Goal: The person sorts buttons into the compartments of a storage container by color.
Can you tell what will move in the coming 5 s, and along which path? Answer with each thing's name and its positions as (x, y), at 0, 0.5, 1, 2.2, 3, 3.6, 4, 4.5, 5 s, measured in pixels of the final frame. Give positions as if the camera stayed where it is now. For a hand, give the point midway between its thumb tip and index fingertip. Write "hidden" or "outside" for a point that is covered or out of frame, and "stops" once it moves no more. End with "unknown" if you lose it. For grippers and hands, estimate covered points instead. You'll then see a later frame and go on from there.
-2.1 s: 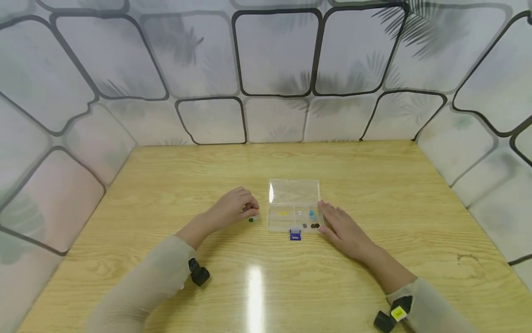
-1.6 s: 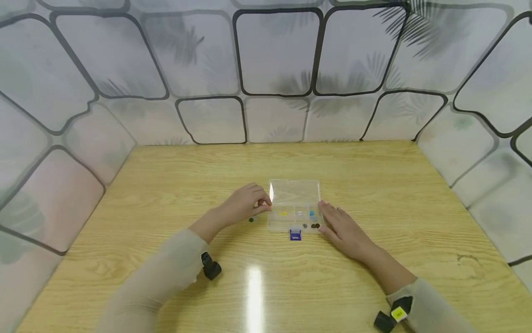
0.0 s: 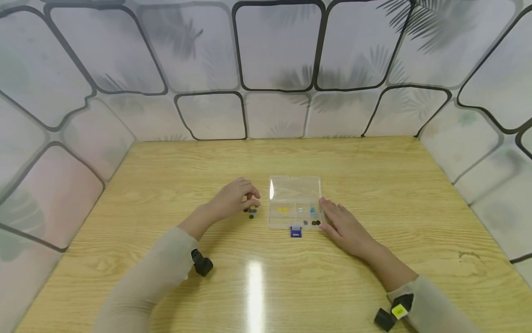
black button: (246, 210) (246, 210) (247, 210) (247, 212) (282, 205) (308, 209) (310, 214) (312, 220) (312, 220)
left hand: (259, 202) (248, 205) (246, 210) (247, 214) (282, 207) (308, 211) (319, 216) (319, 213) (293, 201)

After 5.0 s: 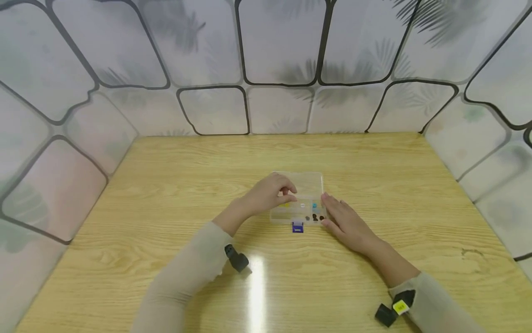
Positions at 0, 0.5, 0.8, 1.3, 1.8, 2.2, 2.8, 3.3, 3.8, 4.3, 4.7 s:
gray button: (246, 201) (246, 201) (246, 201) (246, 201) (247, 200) (247, 201) (247, 203) (254, 203) (269, 203) (290, 204) (303, 209)
left hand: (296, 197) (265, 186) (253, 185) (246, 195) (249, 202) (247, 203) (247, 205) (254, 205) (269, 204) (291, 206) (304, 209)

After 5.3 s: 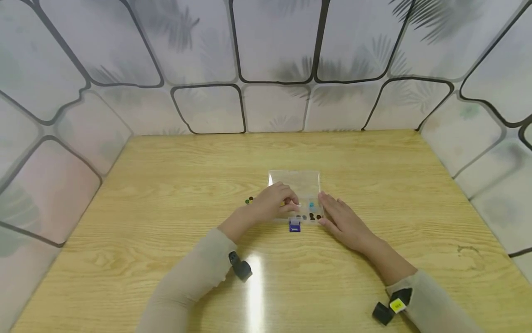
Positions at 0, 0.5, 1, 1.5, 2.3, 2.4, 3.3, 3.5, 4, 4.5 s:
green button: hidden hidden hidden hidden (251, 211) (251, 211) (259, 207) (264, 206) (277, 210) (281, 217)
left hand: (297, 207) (280, 204) (264, 205) (252, 210) (251, 213) (251, 213) (258, 209) (263, 208) (276, 212) (281, 210)

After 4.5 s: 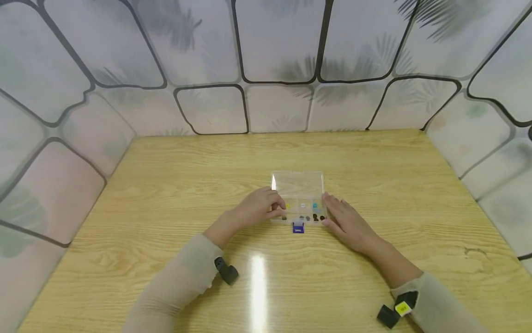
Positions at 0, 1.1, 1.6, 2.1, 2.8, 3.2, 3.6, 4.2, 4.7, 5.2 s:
green button: hidden hidden (249, 202) (249, 202) (249, 203) (246, 208) (247, 213) (252, 206) (260, 207) (277, 208)
left hand: (284, 211) (259, 197) (249, 199) (249, 203) (250, 204) (247, 210) (247, 213) (251, 209) (260, 208) (277, 210)

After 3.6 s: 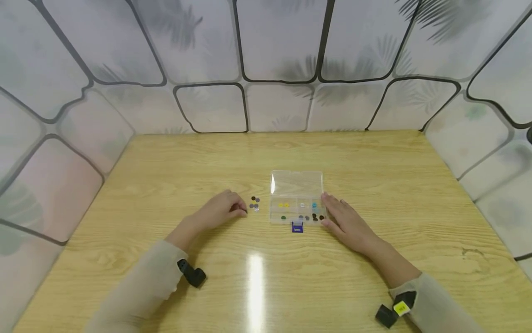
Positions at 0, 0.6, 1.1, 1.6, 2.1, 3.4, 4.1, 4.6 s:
green button: (246, 212) (251, 206) (260, 206) (276, 207) (273, 215) stops
left hand: (246, 213) (251, 208) (260, 207) (276, 209) (280, 210) (254, 202) (252, 206) (253, 207)

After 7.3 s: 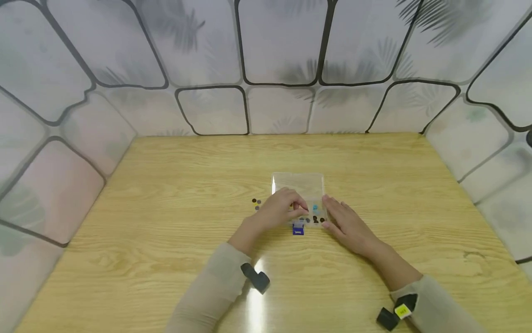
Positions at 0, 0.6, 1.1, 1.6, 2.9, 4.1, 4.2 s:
left hand: (307, 212) (308, 211) (291, 206) (267, 201) (256, 202) (258, 201) (261, 202)

